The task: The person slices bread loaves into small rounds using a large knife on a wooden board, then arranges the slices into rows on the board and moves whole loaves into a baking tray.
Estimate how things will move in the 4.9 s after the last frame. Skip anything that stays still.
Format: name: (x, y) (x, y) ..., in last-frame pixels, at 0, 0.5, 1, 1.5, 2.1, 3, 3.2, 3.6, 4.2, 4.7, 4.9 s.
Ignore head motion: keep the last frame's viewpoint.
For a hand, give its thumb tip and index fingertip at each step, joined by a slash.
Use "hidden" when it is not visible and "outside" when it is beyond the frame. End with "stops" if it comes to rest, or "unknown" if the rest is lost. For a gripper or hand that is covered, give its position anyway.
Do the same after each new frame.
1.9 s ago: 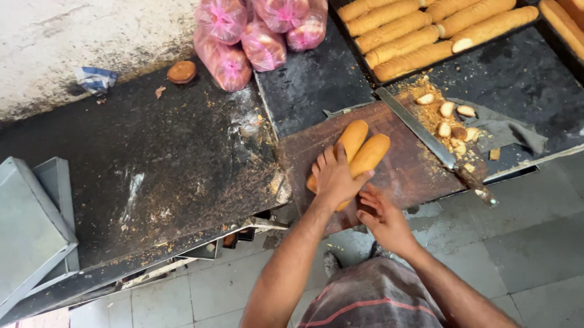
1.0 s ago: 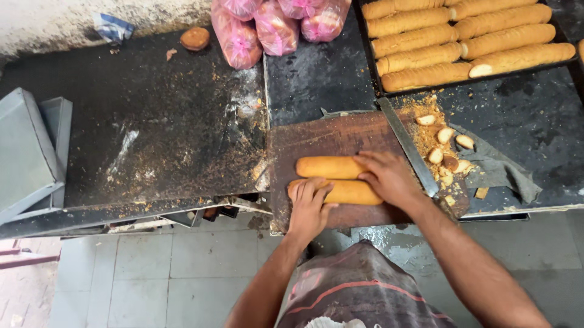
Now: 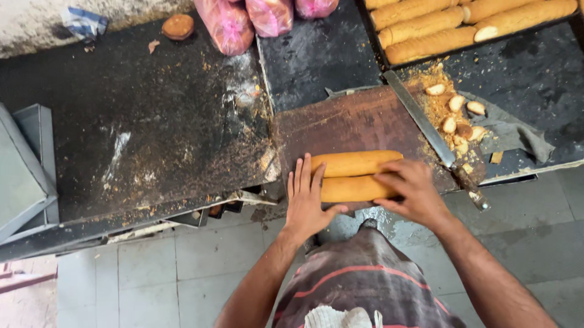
golden bread loaf: (354, 189) (355, 189) (345, 191) (353, 182) (346, 183) (342, 183) stops
golden bread loaf: (354, 164) (351, 165) (342, 168) (348, 160) (340, 161) (335, 161) stops
long knife: (436, 141) (436, 141) (444, 134) (415, 156) (416, 129) (395, 130) (395, 153) (385, 145) (390, 190) (400, 133) (383, 137)
left hand: (345, 209)/(320, 164) (348, 207)/(318, 165) (384, 195)/(366, 153) (374, 182)/(358, 145) (384, 157)/(376, 148) (379, 155)/(372, 146) (378, 155)/(371, 144) (376, 157)/(370, 150) (377, 158)/(369, 147) (372, 157)/(363, 143) (373, 157)/(365, 144)
right hand: (378, 203)/(379, 173) (416, 179)/(432, 156) (446, 188)/(451, 180) (407, 220)/(407, 220) (406, 207)/(412, 214) (394, 211)/(402, 217) (399, 232)/(408, 234) (394, 230)/(402, 228) (403, 258)/(412, 256) (407, 211)/(415, 217) (395, 217)/(403, 222)

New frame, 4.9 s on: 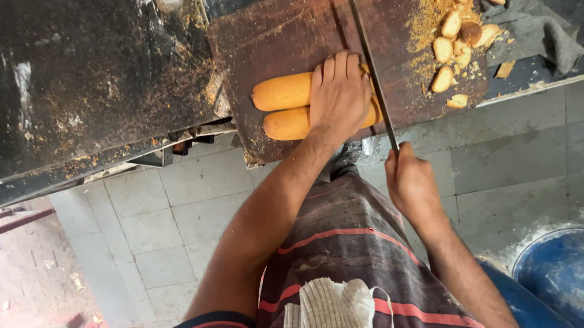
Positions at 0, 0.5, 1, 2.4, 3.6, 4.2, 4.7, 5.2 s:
long knife: (380, 98) (379, 112) (369, 78) (377, 117) (382, 126) (377, 113) (370, 109) (366, 93)
right hand: (391, 153)/(400, 158) (386, 169)/(395, 170) (376, 143)/(389, 143) (383, 174)/(394, 173) (390, 182)/(401, 181) (380, 173)/(392, 171) (374, 166)/(386, 161) (371, 156)/(385, 154)

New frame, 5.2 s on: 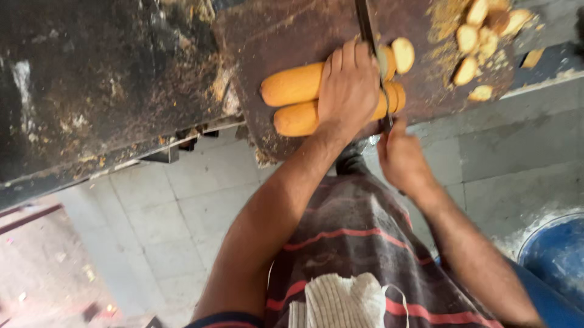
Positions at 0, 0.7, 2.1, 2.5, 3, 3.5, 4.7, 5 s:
golden bread loaf: (339, 110) (344, 109) (343, 107) (348, 105) (346, 105) (345, 106) (351, 106) (350, 104)
golden bread loaf: (324, 79) (330, 79) (330, 77) (334, 75) (333, 75) (331, 76) (338, 76) (337, 74)
long knife: (378, 77) (395, 129) (380, 114) (382, 87) (375, 72) (372, 78) (379, 87) (387, 113)
right hand: (383, 143)/(397, 140) (398, 176)/(410, 169) (386, 169)/(397, 163) (389, 146)/(402, 143) (381, 136)/(394, 133) (381, 146)/(391, 136) (385, 146)/(397, 142) (389, 165)/(400, 156)

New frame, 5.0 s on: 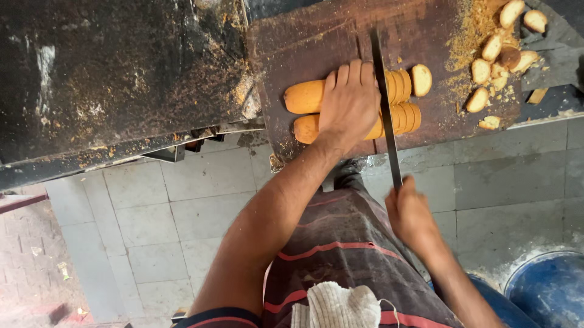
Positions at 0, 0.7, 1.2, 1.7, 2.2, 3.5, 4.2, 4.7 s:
long knife: (390, 135) (380, 108) (381, 130) (384, 99) (381, 131) (381, 162) (382, 128) (381, 137)
right hand: (387, 185)/(399, 178) (383, 170)/(395, 167) (385, 190)/(396, 185) (389, 158)/(402, 154) (382, 182)/(393, 176) (384, 209)/(394, 203) (386, 188)/(398, 185) (382, 192)/(394, 187)

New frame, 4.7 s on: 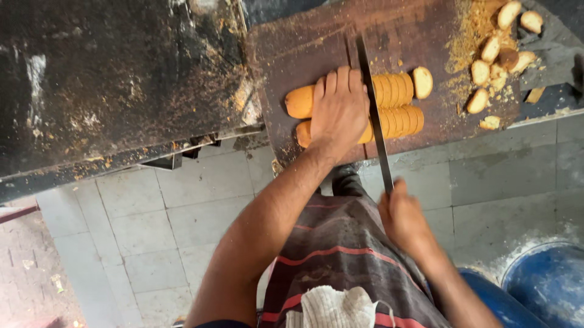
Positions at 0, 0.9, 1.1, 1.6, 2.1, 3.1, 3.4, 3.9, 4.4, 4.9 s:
long knife: (379, 138) (377, 162) (369, 127) (368, 113) (368, 122) (370, 163) (362, 115) (364, 114) (365, 106) (368, 141)
left hand: (365, 89)/(358, 79) (360, 86)/(353, 78) (359, 88)/(353, 78) (355, 90)/(347, 78) (356, 88)/(346, 75) (356, 86)/(350, 72) (354, 85)/(347, 77) (355, 87)/(348, 74) (352, 90)/(343, 74) (352, 90)/(343, 77)
right hand: (381, 194)/(393, 188) (383, 209)/(393, 200) (378, 187)/(389, 184) (374, 180)/(387, 175) (372, 179)/(383, 173) (374, 210)/(384, 203) (367, 173)/(379, 169) (367, 165)/(381, 162) (377, 167)/(385, 172) (371, 194)/(383, 186)

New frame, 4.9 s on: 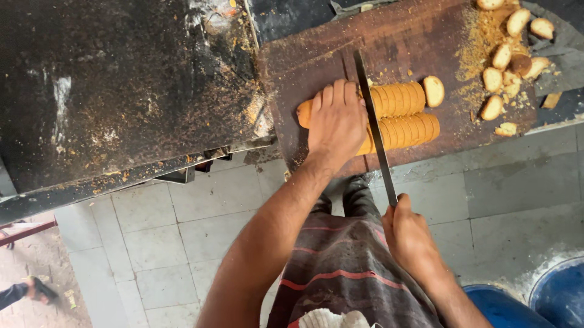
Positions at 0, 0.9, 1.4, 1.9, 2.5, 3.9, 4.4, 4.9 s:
long knife: (381, 152) (381, 166) (383, 181) (377, 165) (370, 122) (363, 124) (363, 133) (366, 123)
right hand: (384, 206)/(396, 198) (387, 219)/(399, 209) (388, 229)/(400, 216) (379, 216)/(392, 209) (377, 180)/(389, 178) (368, 187)/(379, 184) (366, 193)/(378, 189) (375, 185)/(386, 182)

